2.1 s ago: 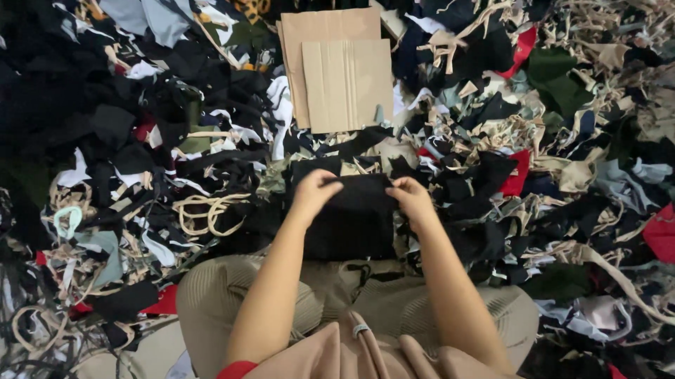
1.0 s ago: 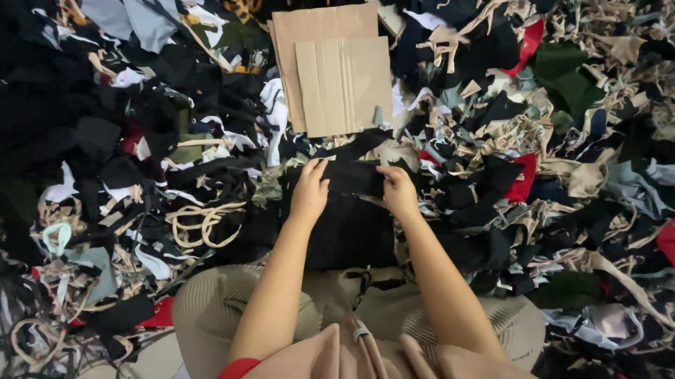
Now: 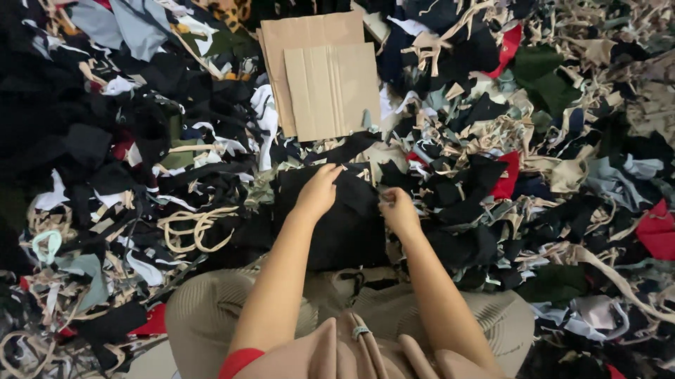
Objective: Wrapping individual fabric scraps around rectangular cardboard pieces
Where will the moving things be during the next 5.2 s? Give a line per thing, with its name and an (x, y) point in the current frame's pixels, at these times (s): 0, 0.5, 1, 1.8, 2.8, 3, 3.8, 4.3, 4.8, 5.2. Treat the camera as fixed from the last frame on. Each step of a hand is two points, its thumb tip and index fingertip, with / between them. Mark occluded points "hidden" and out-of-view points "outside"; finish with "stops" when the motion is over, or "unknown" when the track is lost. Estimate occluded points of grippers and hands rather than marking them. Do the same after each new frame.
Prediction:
large tapered black fabric scrap: hidden hidden hidden (521, 188) (559, 234) (584, 234) (417, 185) (342, 216) (320, 221) (335, 213)
left hand: (332, 187)/(340, 169) (327, 197)/(328, 174) (342, 211)/(332, 185) (493, 221)/(504, 192) (563, 215)/(559, 208) (605, 229)/(629, 218) (379, 168)/(381, 161) (308, 213)/(325, 201) (290, 213)/(329, 207) (280, 207)/(290, 196)
right hand: (381, 205)/(385, 194) (376, 190)/(379, 187) (338, 216)/(356, 191) (518, 194)/(537, 179) (585, 243)/(590, 240) outside/(674, 199) (540, 208)/(544, 219) (437, 187)/(442, 202) (372, 190)/(340, 200) (374, 191)/(380, 187)

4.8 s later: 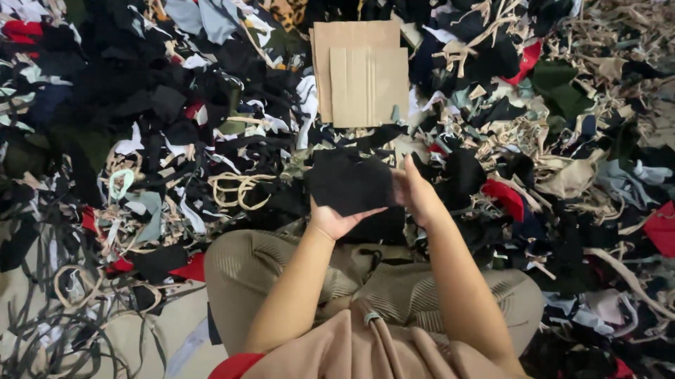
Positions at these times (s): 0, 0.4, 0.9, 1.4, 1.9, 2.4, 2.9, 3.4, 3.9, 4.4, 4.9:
large tapered black fabric scrap: (351, 182) (365, 174) (386, 171) (393, 154) (390, 165) (369, 174) (394, 156) (403, 158) (360, 178) (371, 182) (378, 183)
left hand: (327, 170)/(361, 169) (322, 159)/(330, 154) (389, 178)/(399, 151) (389, 165)/(397, 122) (360, 143)/(381, 169) (350, 178)/(339, 174) (386, 166)/(390, 156) (398, 162)/(401, 153) (346, 158)/(341, 152) (368, 200)/(370, 183) (381, 198)/(379, 186)
right hand: (401, 154)/(371, 166) (402, 157)/(407, 155) (408, 156)/(405, 157) (407, 152)/(400, 142) (419, 150)/(416, 147) (391, 175)/(402, 170) (384, 178)/(393, 150) (402, 173)/(403, 146) (380, 194)/(381, 184) (377, 200)/(375, 184) (385, 181)/(382, 174)

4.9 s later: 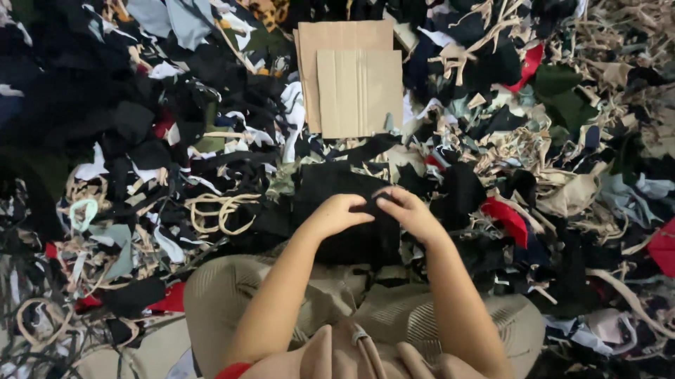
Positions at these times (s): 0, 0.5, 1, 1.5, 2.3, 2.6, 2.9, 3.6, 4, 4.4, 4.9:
large tapered black fabric scrap: (369, 206) (353, 190) (351, 179) stops
small creased cardboard rectangle: (361, 94) (361, 94) (361, 94) (361, 94) (361, 94) (361, 94) (361, 94) (361, 94) (361, 94) (358, 94) (370, 79)
left hand: (372, 218)/(370, 204) (328, 188)/(317, 177) (321, 189)/(322, 166) (315, 189)/(311, 164) (327, 190)/(317, 171) (345, 218)/(333, 193) (344, 222)/(333, 198) (336, 214)/(325, 192) (334, 206)/(322, 187) (321, 117)/(317, 108) (321, 80)/(326, 69)
right hand: (376, 200)/(373, 191) (378, 192)/(383, 180) (381, 176)/(388, 171) (393, 169)/(396, 163) (379, 187)/(390, 169) (354, 216)/(368, 191) (354, 218)/(368, 194) (339, 215)/(346, 189) (348, 208)/(354, 184) (398, 119)/(402, 106) (409, 77)/(416, 74)

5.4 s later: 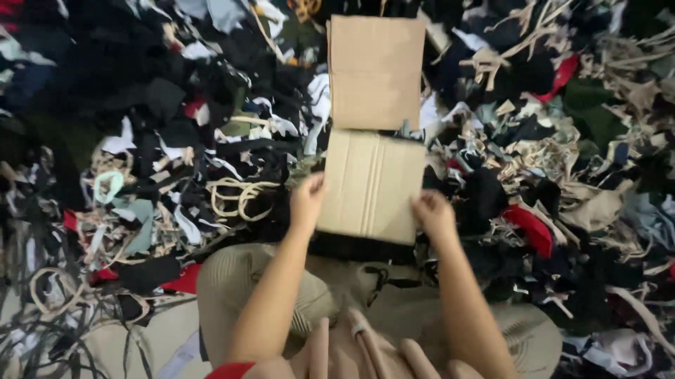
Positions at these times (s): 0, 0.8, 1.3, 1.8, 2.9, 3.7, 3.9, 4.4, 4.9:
small creased cardboard rectangle: (371, 186) (367, 211) stops
irregular black fabric scrap: hidden hidden (483, 196) (483, 196) (606, 195) (547, 239) (540, 250) (519, 212) (436, 220)
left hand: (328, 185)/(324, 176) (361, 246)/(355, 215) (362, 243)/(355, 212) (435, 250)/(435, 240) (664, 166)/(663, 154) (607, 230)/(637, 195) (520, 285)/(532, 265) (487, 259)/(501, 210) (448, 231)/(455, 206)
right hand: (411, 202)/(418, 197) (355, 220)/(369, 198) (357, 223)/(369, 200) (492, 230)/(489, 217) (655, 189)/(659, 179) (612, 235)/(632, 220) (668, 235)/outside (600, 167)/(608, 167) (504, 189)/(506, 163)

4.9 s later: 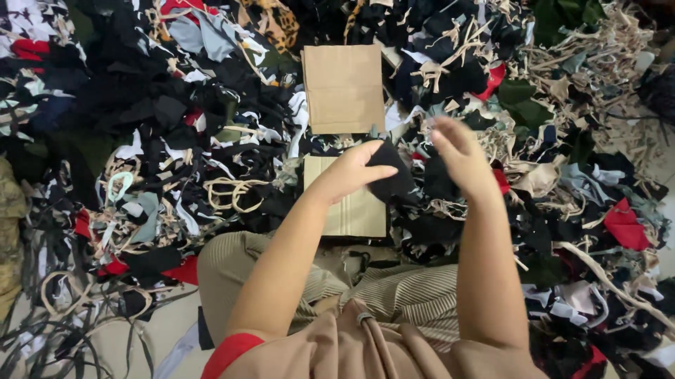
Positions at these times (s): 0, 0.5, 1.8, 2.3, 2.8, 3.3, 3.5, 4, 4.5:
irregular black fabric scrap: (390, 174) (347, 196) (364, 179) (368, 181) (332, 172) (327, 184) (328, 182) (350, 199) (346, 212)
left hand: (394, 172)/(399, 153) (346, 168)/(351, 158) (355, 168)/(347, 165) (353, 166)/(360, 158) (316, 202)/(317, 196) (332, 202)/(338, 213) (335, 208)/(326, 212) (328, 206)/(322, 200) (321, 210)/(313, 207)
right hand: (431, 134)/(432, 118) (370, 216)/(362, 199) (376, 171)/(380, 165) (385, 167)/(387, 157) (354, 200)/(349, 191) (343, 218)/(343, 209) (359, 197)/(334, 223) (378, 202)/(381, 195) (379, 211)/(387, 214)

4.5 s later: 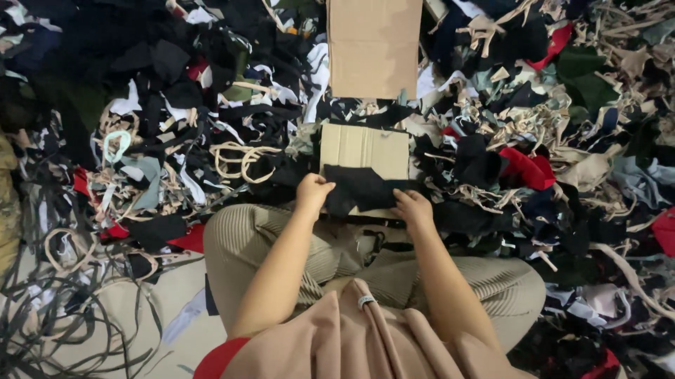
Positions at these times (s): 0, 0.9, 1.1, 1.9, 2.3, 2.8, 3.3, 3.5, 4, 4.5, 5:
long black fabric strip: hidden hidden hidden hidden hidden (475, 163) (475, 163) (498, 153) (452, 138) (369, 174) (371, 179)
red fabric scrap: (526, 168) (526, 168) (526, 168) (526, 168) (526, 168) (526, 168) (526, 168) (509, 162) (517, 167) stops
left hand: (332, 183)/(323, 179) (321, 185)/(310, 174) (322, 185)/(310, 172) (356, 206)/(351, 180) (363, 204)/(365, 176) (368, 198)/(363, 177) (455, 173)/(457, 163) (493, 170)/(506, 126) (383, 138)/(385, 128) (315, 163)/(306, 152) (313, 171)/(318, 156)
right hand: (394, 189)/(402, 192) (401, 196)/(424, 192) (404, 196)/(425, 193) (359, 211)/(375, 186) (364, 203)/(377, 177) (370, 200)/(377, 180) (488, 171)/(511, 153) (522, 150)/(519, 140) (547, 126)/(551, 119) (427, 174)/(430, 172) (445, 183)/(450, 181)

